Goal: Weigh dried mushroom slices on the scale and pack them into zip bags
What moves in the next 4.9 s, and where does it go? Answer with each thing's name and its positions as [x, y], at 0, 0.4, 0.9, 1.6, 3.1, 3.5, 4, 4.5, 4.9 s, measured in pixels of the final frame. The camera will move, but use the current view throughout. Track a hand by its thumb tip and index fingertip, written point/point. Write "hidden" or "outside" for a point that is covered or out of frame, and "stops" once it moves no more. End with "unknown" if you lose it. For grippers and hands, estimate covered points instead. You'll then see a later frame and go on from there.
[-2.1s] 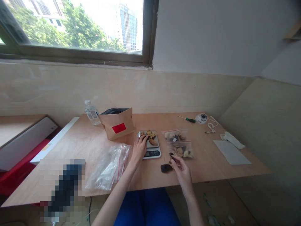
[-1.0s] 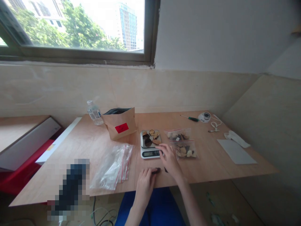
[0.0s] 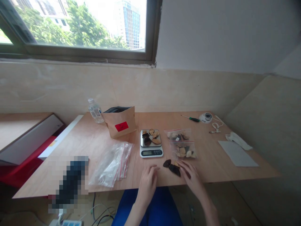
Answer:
clear zip bag with red seal: [114, 163] [114, 163] [114, 163] [116, 159] [137, 155] stops
long tan mushroom slice: [175, 163] [180, 165] [155, 141] [156, 141] [156, 141] [157, 141] hidden hidden hidden
left hand: [154, 173]/[160, 170] [132, 175]/[138, 171] [119, 179]/[123, 174] [116, 163]/[116, 164] [129, 156]/[129, 155] [129, 152]/[130, 152] [129, 152]/[129, 153] [131, 153]/[131, 153] [130, 156]/[131, 157]
right hand: [182, 168]/[178, 162] [184, 165]/[181, 164] [154, 134]/[153, 135] [149, 181]/[143, 182] [156, 145]/[155, 141] [157, 142]/[158, 139] [148, 141]/[148, 135] [148, 139]/[148, 139] [148, 142]/[145, 140]

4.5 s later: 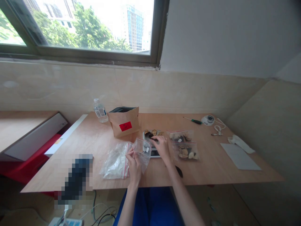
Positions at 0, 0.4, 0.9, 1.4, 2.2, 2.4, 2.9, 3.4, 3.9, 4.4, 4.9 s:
clear zip bag with red seal: [141, 154] [142, 153] [142, 154] [141, 155] [142, 156] [142, 155] [141, 155] [142, 158] [145, 160] [147, 165] [146, 161]
bunch of dried mushroom slices: [152, 134] [152, 134] [152, 134] [152, 134] [148, 134] [150, 134] [143, 145] hidden hidden hidden hidden
left hand: [135, 152]/[134, 152] [134, 155]/[134, 156] [134, 155]/[134, 155] [133, 155]/[133, 155] [133, 155]/[133, 154] [133, 155]/[133, 154] [133, 155]/[133, 154] [132, 156]/[132, 154] [135, 154]/[132, 147] [145, 158]/[148, 155] [130, 153]/[134, 157]
right hand: [152, 139]/[151, 139] [152, 142]/[149, 140] [153, 139]/[152, 135] [157, 139]/[157, 133] [145, 134]/[147, 129] [150, 135]/[148, 131] [143, 144]/[142, 140] [141, 156]/[151, 142] [154, 155]/[150, 149] [149, 158]/[146, 145] [156, 154]/[152, 151]

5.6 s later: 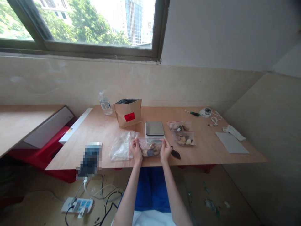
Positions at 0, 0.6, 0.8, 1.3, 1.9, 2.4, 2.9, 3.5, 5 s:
left hand: [137, 139]/[139, 145] [144, 140]/[145, 139] [144, 140]/[146, 138] [144, 140]/[144, 139] [142, 141]/[143, 139] [142, 141]/[143, 139] [141, 142]/[143, 141] [142, 142]/[143, 142] [137, 142]/[138, 142]
right hand: [164, 139]/[160, 140] [151, 139]/[150, 134] [146, 139]/[146, 140] [145, 138]/[145, 140] [143, 139]/[144, 140] [144, 139]/[143, 140] [143, 140]/[143, 141] [146, 141]/[146, 142] [162, 140]/[161, 141]

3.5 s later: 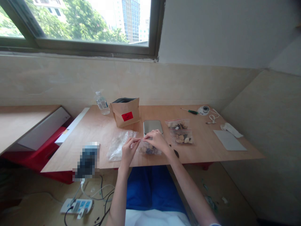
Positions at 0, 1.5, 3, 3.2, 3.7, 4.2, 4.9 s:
right hand: [143, 140]/[144, 141] [160, 139]/[159, 140] [163, 141]/[161, 140] [159, 142]/[159, 141] [160, 143]/[160, 143] [157, 144]/[157, 144] [151, 144]/[150, 140]

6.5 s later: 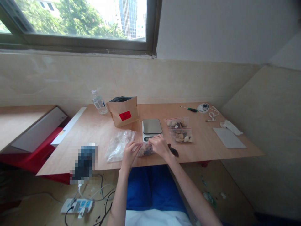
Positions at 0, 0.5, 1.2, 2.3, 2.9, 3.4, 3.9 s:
clear zip bag with red seal: [145, 149] [145, 150] [153, 150] [185, 133] stops
long dark mushroom slice: [174, 152] [174, 152] [174, 152] [174, 152] [170, 143] [156, 126] [156, 126]
small dark mushroom slice: [169, 146] [169, 146] hidden [168, 145] [151, 124] stops
left hand: [142, 146]/[143, 145] [137, 145]/[141, 144] [139, 144]/[141, 145] [168, 148]/[172, 145] [152, 126]/[153, 122] [133, 116]/[135, 111] [124, 99]/[122, 94]
right hand: [151, 142]/[149, 145] [150, 142]/[149, 145] [161, 140]/[158, 141] [178, 134]/[178, 127] [168, 143]/[166, 140] [165, 127]/[163, 123] [169, 126]/[166, 120]

